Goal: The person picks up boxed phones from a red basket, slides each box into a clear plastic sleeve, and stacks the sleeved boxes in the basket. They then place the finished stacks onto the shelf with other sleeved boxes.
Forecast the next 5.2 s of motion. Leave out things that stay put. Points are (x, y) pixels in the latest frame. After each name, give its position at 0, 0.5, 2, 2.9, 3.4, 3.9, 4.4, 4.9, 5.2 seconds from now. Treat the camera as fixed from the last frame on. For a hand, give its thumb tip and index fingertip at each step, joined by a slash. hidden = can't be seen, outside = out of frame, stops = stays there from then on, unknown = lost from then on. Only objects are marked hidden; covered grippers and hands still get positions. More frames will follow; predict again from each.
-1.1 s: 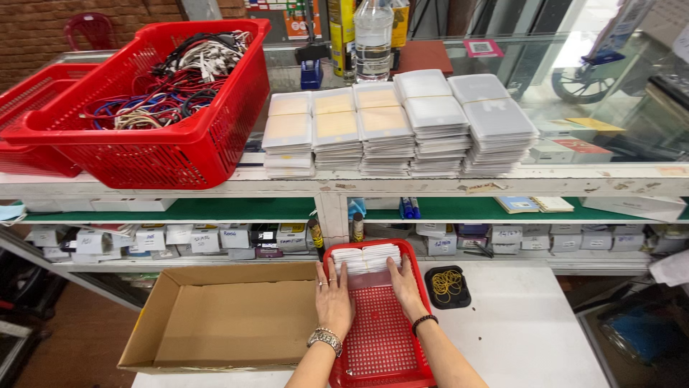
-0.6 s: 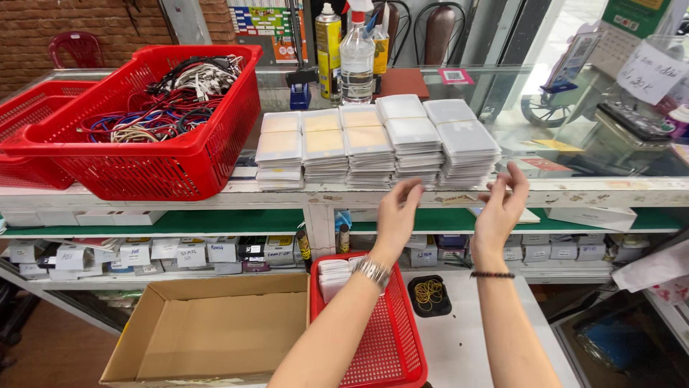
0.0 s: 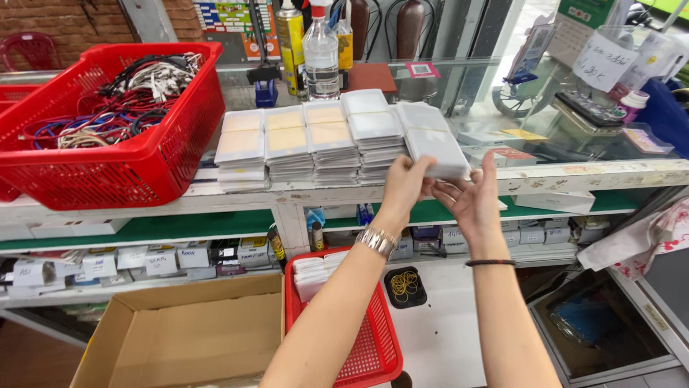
grey-white banded bundle of sleeves: (433, 140) (348, 269) (310, 290) stops
grey-white banded bundle of sleeves: hidden (430, 125) (424, 130) (352, 276) (333, 296) (331, 297) (313, 304) stops
pale purple banded bundle of sleeves: hidden hidden hidden (427, 136) (427, 136) (427, 136) (427, 136) (440, 160) (437, 220)
left hand: (431, 160)/(423, 170) (297, 256)/(295, 253) (417, 171)/(411, 150) (284, 257)/(292, 253) (324, 318)/(321, 280) (357, 274)/(341, 238) (413, 191)/(398, 163) (425, 216)/(425, 193) (365, 221)/(365, 207)
right hand: (483, 158)/(456, 163) (361, 286)/(362, 265) (465, 145)/(453, 137) (372, 297)/(368, 276) (358, 300)/(343, 272) (409, 221)/(403, 220) (458, 163)/(457, 153) (469, 176)/(467, 175) (430, 246)/(435, 225)

